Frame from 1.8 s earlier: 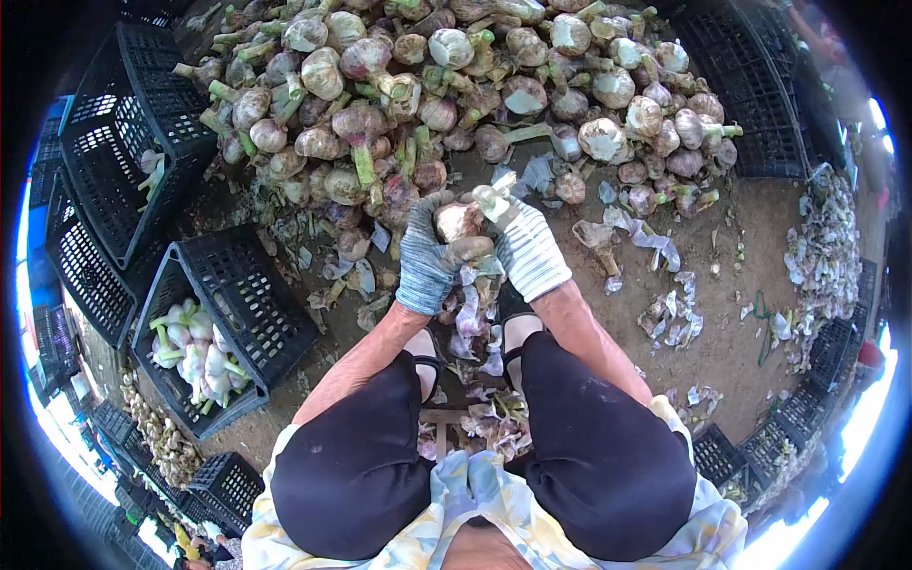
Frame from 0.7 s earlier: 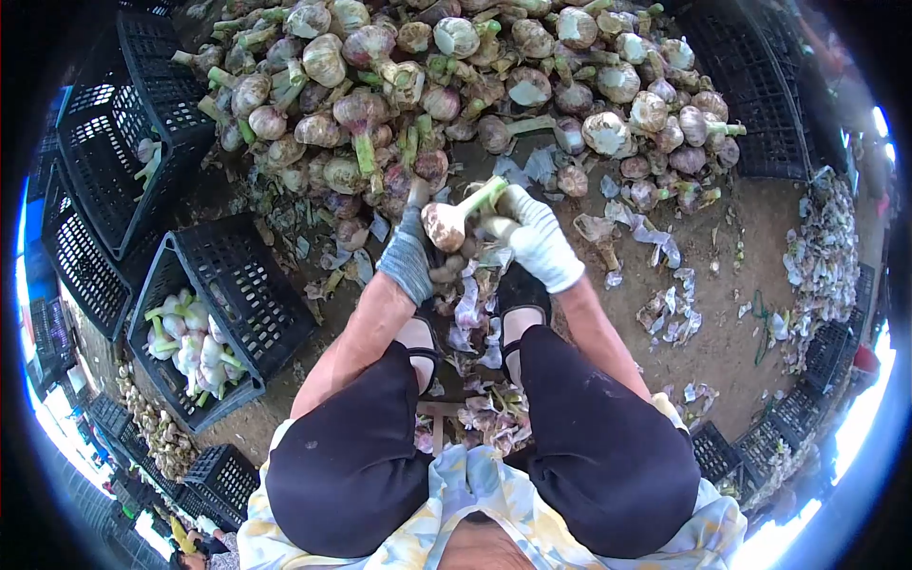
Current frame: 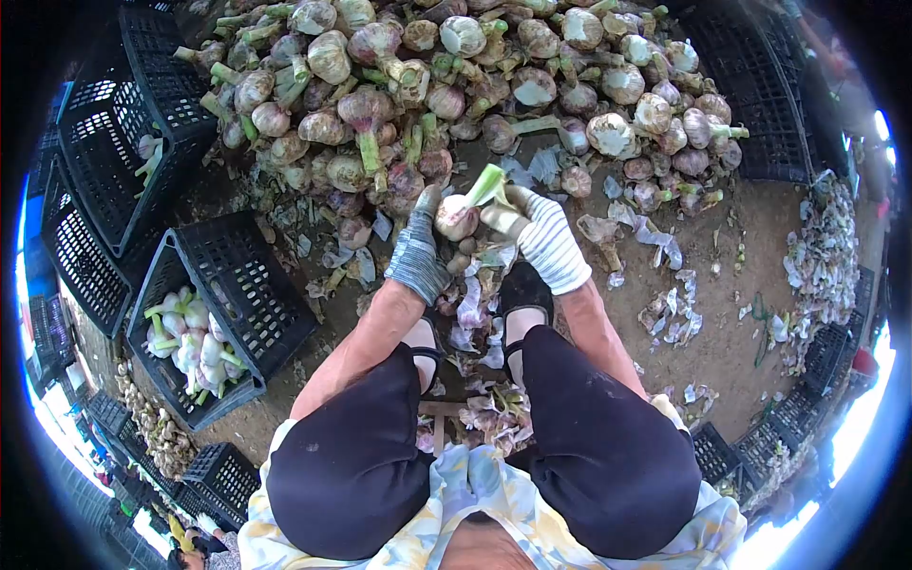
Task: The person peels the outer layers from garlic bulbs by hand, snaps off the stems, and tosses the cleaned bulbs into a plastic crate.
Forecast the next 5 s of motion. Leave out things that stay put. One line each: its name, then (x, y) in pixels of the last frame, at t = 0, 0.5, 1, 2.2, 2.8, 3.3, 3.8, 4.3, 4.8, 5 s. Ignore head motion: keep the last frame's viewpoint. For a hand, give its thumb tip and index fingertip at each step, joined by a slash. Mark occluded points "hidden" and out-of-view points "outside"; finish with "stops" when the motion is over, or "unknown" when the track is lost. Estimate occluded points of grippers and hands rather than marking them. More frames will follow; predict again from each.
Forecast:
garlic bulb with green stem: (457, 217) (457, 221) (468, 227) (450, 221) (447, 227) (449, 224) (449, 224) (440, 218) (215, 208) (107, 171)
left hand: (433, 186)/(464, 207) (433, 184)/(484, 213) (447, 195)/(476, 219) (431, 193)/(449, 190) (425, 198)/(443, 195) (428, 199)/(439, 194) (436, 198)/(445, 193) (408, 192)/(438, 181) (165, 205)/(195, 185) (95, 234)/(99, 217)
right hand: (493, 214)/(489, 193) (501, 208)/(493, 200) (503, 209)/(496, 195) (477, 255)/(497, 193) (469, 247)/(479, 208) (491, 213)/(489, 203) (484, 230)/(485, 204) (482, 226)/(487, 186) (571, 195)/(574, 171) (564, 182)/(568, 159)

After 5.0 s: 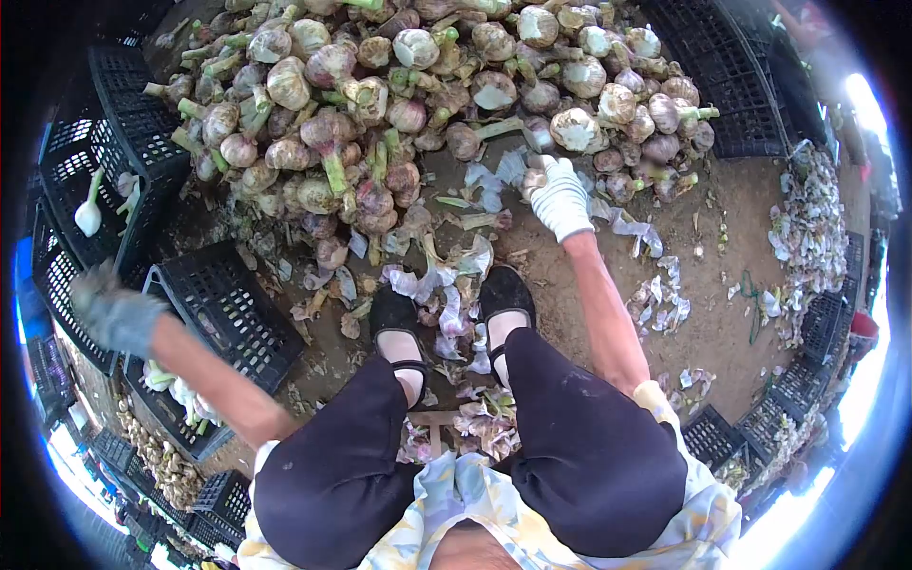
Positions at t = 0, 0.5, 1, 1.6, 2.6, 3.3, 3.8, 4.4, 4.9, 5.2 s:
garlic bulb with green stem: (88, 215) (123, 191) stops
small pinkish garlic bulb: (536, 180) (415, 228) (419, 232) (401, 233) (411, 242) (416, 247) (419, 249) (411, 241) (409, 245) (411, 251)
left hand: (83, 277)/(86, 260) (428, 232)/(419, 210) (439, 235)/(423, 213) (419, 233)/(401, 215) (384, 225)/(422, 228) (393, 211)/(433, 225) (411, 228)/(421, 225) (405, 220)/(419, 211) (385, 220)/(407, 222) (404, 222)/(416, 216)
right hand: (532, 182)/(534, 159) (451, 201)/(444, 194) (446, 203)/(436, 198) (456, 224)/(444, 207) (443, 224)/(433, 210) (452, 237)/(441, 222) (446, 247)/(444, 245) (431, 250)/(439, 203) (468, 234)/(460, 220) (422, 240)/(427, 222)

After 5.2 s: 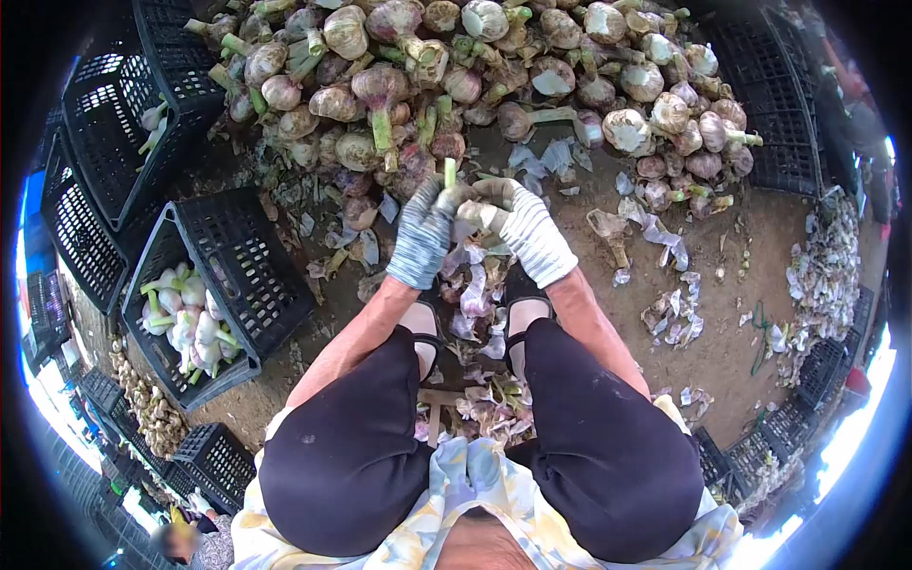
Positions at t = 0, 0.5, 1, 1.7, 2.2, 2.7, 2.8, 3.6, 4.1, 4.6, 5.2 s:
small pinkish garlic bulb: (460, 219) (449, 225) (456, 228) (450, 201) (460, 219) (456, 213) (461, 222) (428, 201) (448, 223) (447, 213) (426, 212)
left hand: (452, 189)/(464, 186) (436, 185)/(436, 173) (450, 188)/(453, 191) (429, 182)/(439, 180) (460, 208)/(462, 189) (445, 197)/(444, 187) (455, 207)/(458, 200) (404, 172)/(436, 176) (432, 176)/(449, 186) (413, 166)/(431, 179) (397, 161)/(411, 181)
right hand: (467, 211)/(472, 194) (480, 213)/(471, 208) (478, 223)/(475, 209) (482, 225)/(484, 213) (476, 204)/(466, 204) (478, 217)/(484, 191) (471, 219)/(475, 192) (510, 213)/(497, 220) (471, 203)/(460, 214) (465, 209)/(461, 205) (472, 228)/(470, 209)

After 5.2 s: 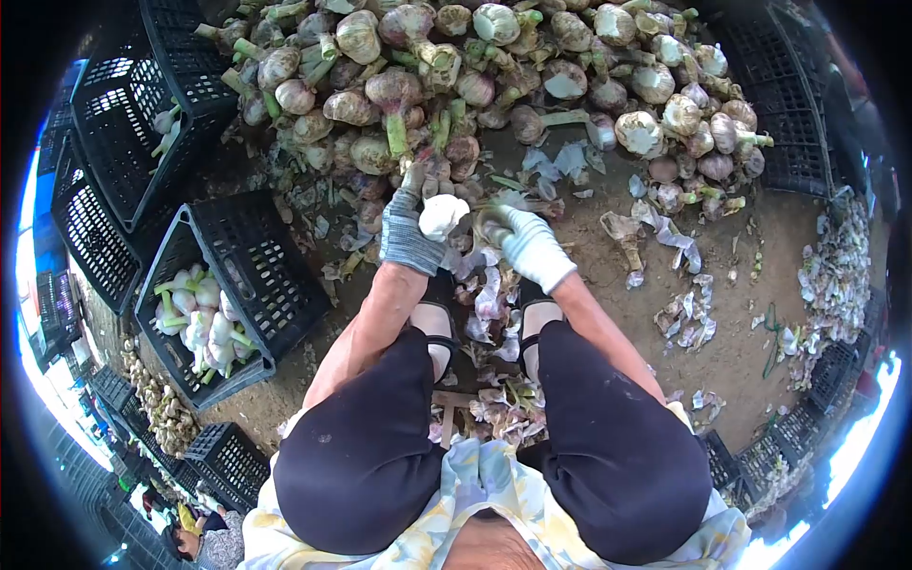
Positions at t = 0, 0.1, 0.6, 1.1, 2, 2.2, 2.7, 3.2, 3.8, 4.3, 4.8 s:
small pinkish garlic bulb: (442, 215) (446, 220) (245, 141) hidden hidden hidden hidden hidden hidden hidden hidden
garlic bulb with pale stem: (668, 197) (668, 197) (668, 197) (677, 198) (497, 209) (490, 213) (494, 215) (488, 213) (486, 228) (483, 223) (476, 206)
dry brown garlic husk: (621, 229) (621, 229) (633, 233) (600, 250) stops
left hand: (412, 165)/(427, 185) (419, 168)/(430, 187) (213, 166)/(244, 123) (472, 188)/(489, 205) (496, 212)/(497, 183) (460, 195)/(482, 185) (478, 193)/(490, 188) (490, 201)/(481, 178) (475, 204)/(485, 198) (475, 189)/(477, 186) (453, 190)/(465, 184)
right hand: (487, 231)/(485, 212) (497, 227)/(495, 196) (559, 253)/(577, 242) (680, 207)/(697, 207) (531, 204)/(521, 195) (522, 210)/(514, 200) (527, 213)/(520, 195) (518, 211)/(512, 195) (535, 196)/(541, 195) (500, 240)/(512, 222) (539, 217)/(536, 194)

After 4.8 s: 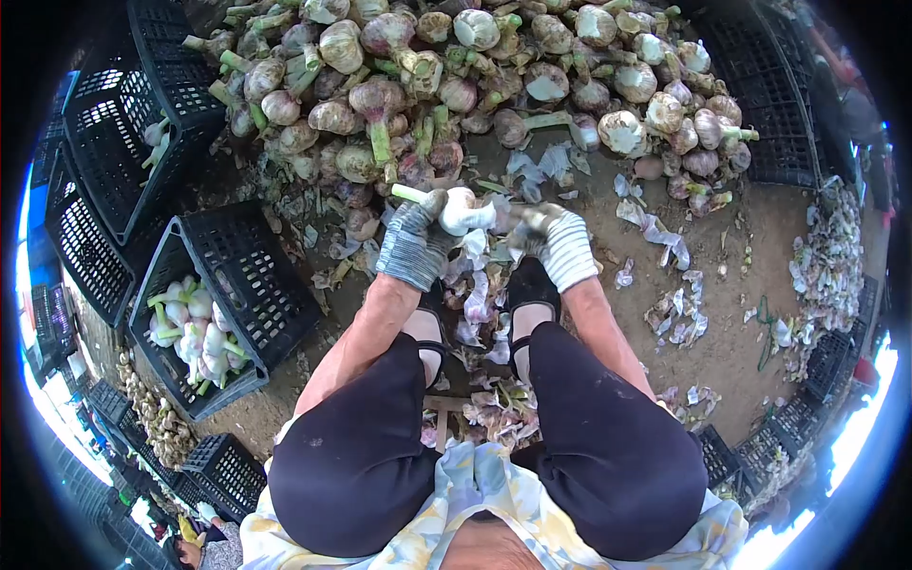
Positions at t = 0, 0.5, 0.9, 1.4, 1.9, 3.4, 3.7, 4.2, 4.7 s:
garlic bulb with pale stem: (460, 211) (451, 228) (432, 215) (81, 159) (154, 145) hidden hidden hidden hidden
large white garlic bulb: (623, 133) (623, 133) (623, 133) (622, 131) (479, 203) (461, 231) (473, 191) (473, 230) (466, 221)
left hand: (437, 196)/(448, 189) (416, 175)/(435, 189) (400, 170)/(434, 182) (130, 195)/(154, 134) (450, 173)/(471, 170) (420, 176)/(469, 203) (462, 186)/(471, 167) (474, 201)/(471, 188) (421, 179)/(460, 188)
right hand: (523, 220)/(520, 197) (504, 232)/(491, 219) (469, 308)/(473, 292) (620, 147)/(641, 113) (513, 207)/(520, 182) (505, 219)/(497, 188) (511, 219)/(503, 200) (504, 231)/(501, 214) (519, 220)/(517, 176)

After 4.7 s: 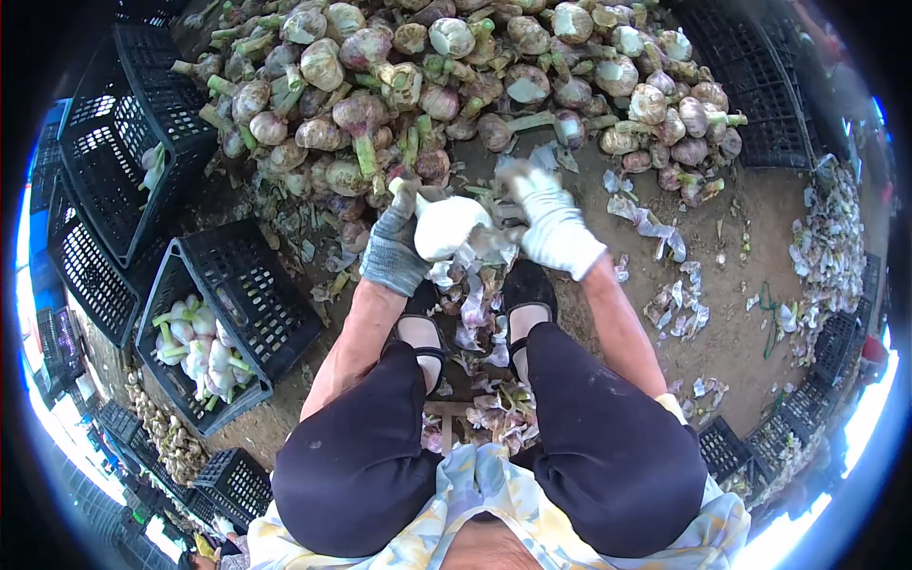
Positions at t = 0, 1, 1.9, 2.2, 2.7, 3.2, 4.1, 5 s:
large white garlic bulb: (449, 228) (437, 210) (197, 315) stops
brownish garlic bulb: (647, 105) (647, 105) (555, 142) (455, 214) (456, 219) (440, 227) (448, 235) (433, 201)
left hand: (404, 189)/(444, 195) (397, 195)/(414, 197) (390, 171)/(440, 181) (451, 208)/(451, 183) (435, 208)/(442, 195) (417, 194)/(457, 210) (433, 204)/(439, 196) (404, 192)/(420, 190)
right hand: (506, 223)/(501, 179) (551, 235)/(556, 222) (557, 143)/(575, 133) (486, 187)/(478, 182) (483, 209)/(474, 194) (477, 221)/(473, 203) (513, 206)/(511, 197) (512, 209)/(514, 180)

